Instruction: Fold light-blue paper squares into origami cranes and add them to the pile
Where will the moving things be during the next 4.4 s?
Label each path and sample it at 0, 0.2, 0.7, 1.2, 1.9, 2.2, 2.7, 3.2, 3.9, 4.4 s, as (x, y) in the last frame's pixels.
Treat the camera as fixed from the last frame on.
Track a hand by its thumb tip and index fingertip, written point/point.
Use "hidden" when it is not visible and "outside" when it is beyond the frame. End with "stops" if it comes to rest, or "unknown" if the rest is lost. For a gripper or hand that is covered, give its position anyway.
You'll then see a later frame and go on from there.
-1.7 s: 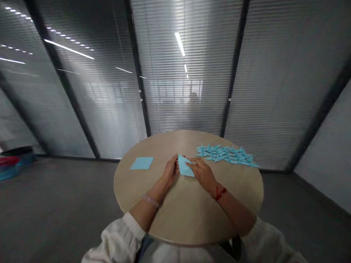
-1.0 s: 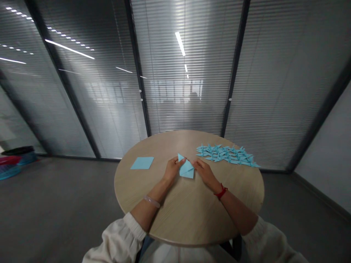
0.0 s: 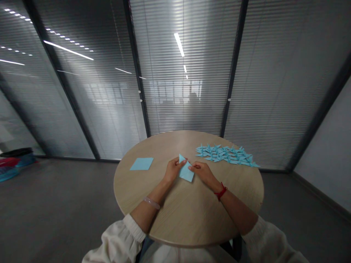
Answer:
right hand: (189, 168)/(190, 170) (188, 169)/(189, 172) (187, 172)/(188, 176) (187, 172)/(189, 176) (186, 174)/(189, 178) (186, 174)/(189, 180) (187, 172)/(189, 176) (187, 173)/(186, 175) (187, 172)/(188, 176) (188, 169)/(193, 177)

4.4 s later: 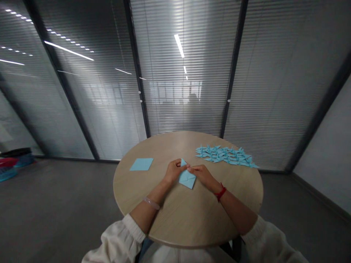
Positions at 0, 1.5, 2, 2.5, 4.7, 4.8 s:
light-blue folded origami paper: (187, 175) (184, 169) (194, 170) (194, 168) (192, 162) (192, 162)
left hand: (191, 167)/(187, 167) (184, 160)/(181, 161) (190, 168)/(189, 169) (190, 167)/(188, 170) (188, 166)/(188, 158) (186, 164)/(187, 157)
right hand: (188, 169)/(193, 177) (189, 167)/(189, 174) (196, 161)/(194, 163) (197, 160)/(196, 159) (198, 161)/(197, 166) (197, 161)/(197, 167)

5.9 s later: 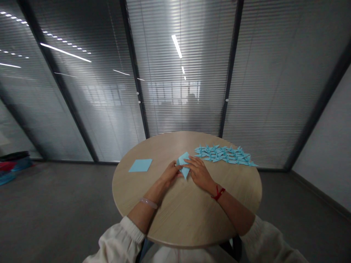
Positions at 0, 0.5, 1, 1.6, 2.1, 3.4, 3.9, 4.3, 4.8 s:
left hand: (185, 167)/(183, 164) (182, 164)/(182, 162) (182, 162)/(183, 161) (184, 161)/(187, 160) (189, 167)/(189, 161) (187, 166)/(180, 152) (183, 161)/(183, 161) (181, 159)/(183, 161) (181, 160)/(181, 163)
right hand: (193, 171)/(183, 167) (190, 170)/(187, 168) (187, 174)/(183, 173) (189, 167)/(192, 167) (191, 166)/(196, 162) (188, 171)/(188, 168) stops

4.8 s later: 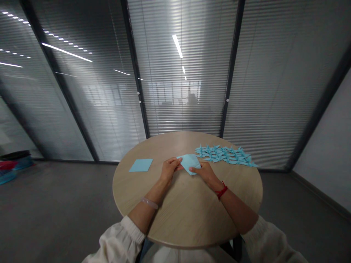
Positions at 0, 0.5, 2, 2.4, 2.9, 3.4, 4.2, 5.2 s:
left hand: (182, 159)/(182, 163) (181, 158)/(182, 161) (176, 155)/(179, 156) (179, 157)/(180, 159) (183, 159)/(184, 163) (183, 159)/(183, 163) (186, 161)/(183, 167) (188, 163)/(185, 169)

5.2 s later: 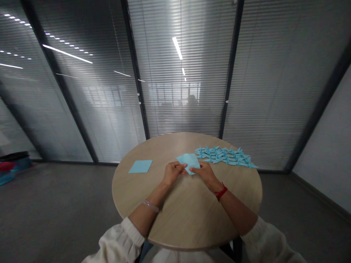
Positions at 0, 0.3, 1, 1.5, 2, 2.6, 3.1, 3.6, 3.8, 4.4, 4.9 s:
light-blue folded origami paper: (189, 162) (190, 162) (191, 161) (192, 160) (192, 159) (187, 165) (188, 169) (185, 170) stops
left hand: (188, 164)/(185, 170) (189, 166)/(187, 172) (190, 167)/(188, 175) (191, 168)/(191, 177) (191, 168)/(189, 177) (184, 160)/(183, 167) (185, 162)/(186, 168) (182, 161)/(185, 162) (179, 158)/(185, 161) (185, 162)/(184, 163) (187, 163)/(184, 166)
right hand: (190, 169)/(190, 168) (191, 168)/(191, 168) (192, 166)/(191, 167) (192, 165)/(190, 166) (192, 166)/(191, 166) (190, 167)/(189, 166) (194, 163)/(191, 160) (191, 169)/(185, 166) (192, 169)/(185, 166) (191, 166)/(187, 162) (189, 168)/(189, 173)

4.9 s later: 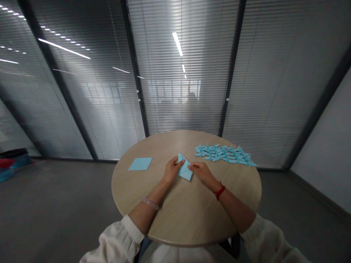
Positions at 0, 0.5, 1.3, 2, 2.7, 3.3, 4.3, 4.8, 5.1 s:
right hand: (189, 166)/(189, 171) (190, 165)/(190, 170) (189, 165)/(189, 170) (186, 172)/(188, 175) stops

